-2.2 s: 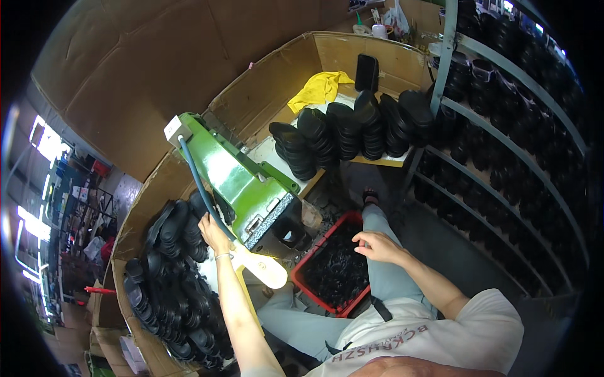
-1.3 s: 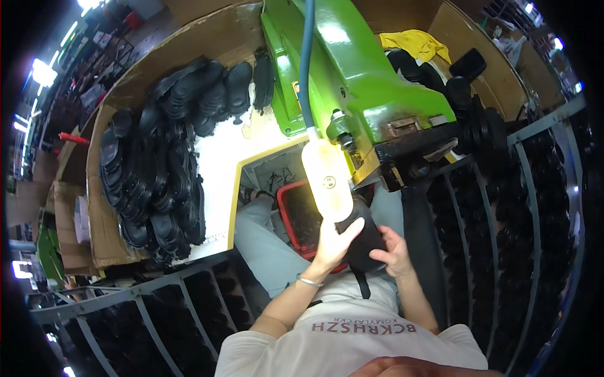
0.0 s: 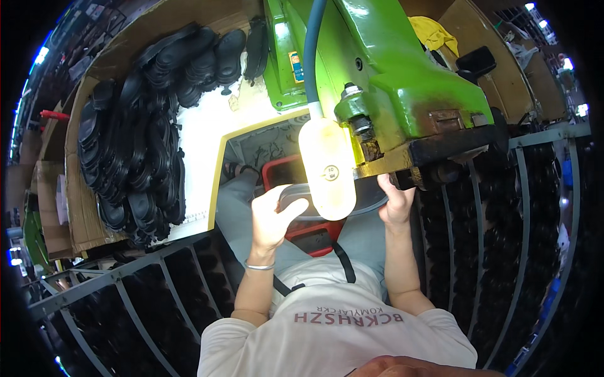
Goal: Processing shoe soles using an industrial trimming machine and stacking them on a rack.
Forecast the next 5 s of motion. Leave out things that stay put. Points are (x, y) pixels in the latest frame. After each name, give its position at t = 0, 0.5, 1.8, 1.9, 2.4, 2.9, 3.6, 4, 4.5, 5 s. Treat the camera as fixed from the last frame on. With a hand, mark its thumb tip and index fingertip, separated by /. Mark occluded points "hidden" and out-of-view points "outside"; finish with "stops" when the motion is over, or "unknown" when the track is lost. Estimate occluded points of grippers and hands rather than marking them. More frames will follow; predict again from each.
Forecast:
single black shoe sole: (357, 200) (355, 217) (332, 216) (344, 207) (431, 133) (440, 64) stops
left hand: (304, 205)/(300, 188) (353, 194)/(350, 188) (327, 230)/(322, 217) (335, 226)/(329, 214) (443, 141)/(431, 116) (450, 77)/(445, 66) (474, 120)/(457, 124) (462, 123)/(452, 130) (440, 107)/(438, 113) (407, 99)/(400, 99)
right hand: (381, 177)/(390, 150) (359, 188)/(368, 169) (344, 184)/(361, 151) (360, 186)/(376, 158) (447, 190)/(451, 184) (462, 199)/(464, 197) (497, 136)/(491, 137) (505, 153)/(496, 151) (485, 150)/(468, 144) (457, 156)/(449, 152)

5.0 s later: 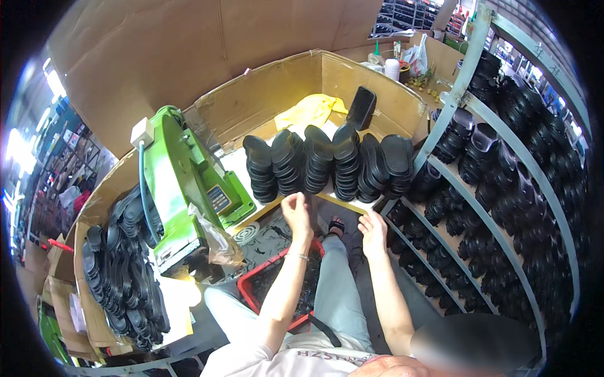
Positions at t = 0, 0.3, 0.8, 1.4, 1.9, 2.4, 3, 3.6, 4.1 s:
double stack of black soles: (275, 166) (275, 166) (270, 162) (275, 172) (268, 174) (266, 179) (283, 197) (440, 86) hidden
left hand: (298, 193)/(297, 194) (240, 184)/(244, 182) (249, 156)/(262, 154) (249, 176)/(242, 185) (256, 181)/(245, 192) (259, 194)/(252, 203) (271, 228)/(251, 220) (389, 141)/(345, 103) unknown
right hand: (371, 210)/(367, 209) (318, 196)/(314, 192) (283, 147)/(301, 158) (280, 175)/(294, 172) (286, 172)/(301, 175) (293, 186)/(300, 188) (305, 213)/(309, 205) (457, 143)/(450, 126) unknown

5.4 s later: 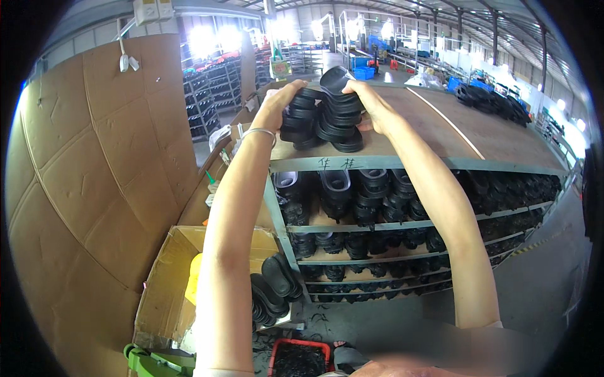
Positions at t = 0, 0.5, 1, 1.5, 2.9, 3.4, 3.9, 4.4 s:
double stack of black soles: (322, 113) (324, 110) (328, 111) (326, 106) (332, 114) (323, 114) (336, 115) (326, 116)
left hand: (302, 83)/(302, 96) (297, 91)/(303, 96) (300, 89)/(304, 86) (315, 134)/(298, 90) (298, 89)/(294, 96) (307, 99)/(281, 97) (312, 93)/(314, 100) (293, 74)/(299, 88)
right hand: (345, 90)/(345, 96) (359, 92)/(356, 92) (343, 103)/(346, 84) (340, 139)/(337, 93) (357, 88)/(360, 71) (347, 74)/(336, 98) (361, 73)/(350, 95) (360, 69)/(342, 91)

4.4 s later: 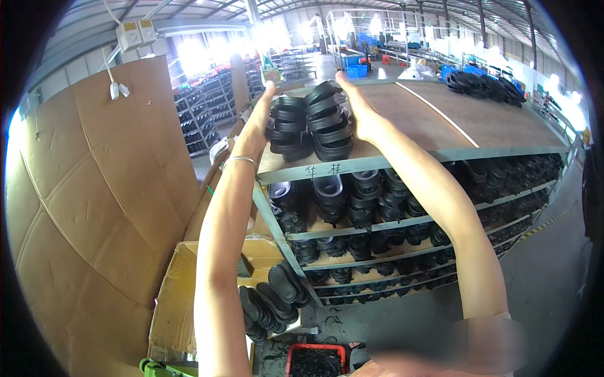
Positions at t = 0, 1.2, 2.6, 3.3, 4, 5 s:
double stack of black soles: (255, 316) (255, 316) (246, 323) (245, 340) (197, 324) (415, 78)
left hand: (273, 86)/(283, 98) (167, 218)/(179, 205) (239, 335)/(247, 332) (252, 343)/(252, 342) (202, 358)/(200, 342) (415, 70)/(422, 76)
right hand: (337, 72)/(323, 95) (354, 172)/(349, 151) (267, 330)/(269, 314) (261, 328)/(269, 314) (225, 341)/(226, 301) (449, 86)/(435, 88)

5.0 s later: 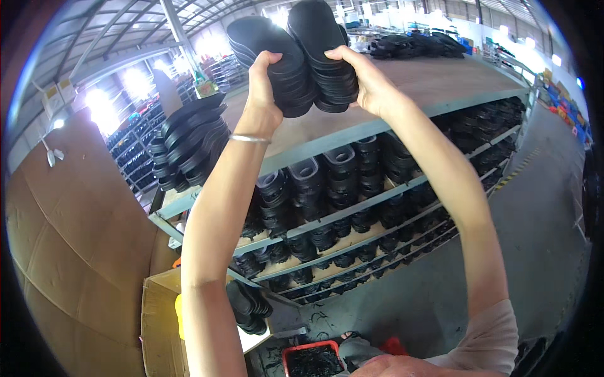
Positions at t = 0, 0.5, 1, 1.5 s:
double stack of black soles: (294, 58) (284, 72) (252, 82) (251, 79)
left hand: (280, 52)/(299, 54) (264, 65)/(278, 74) (244, 79)/(247, 93) (248, 80)/(235, 106)
right hand: (330, 53)/(322, 61) (289, 63)/(291, 78) (263, 70)/(266, 86) (269, 70)/(269, 83)

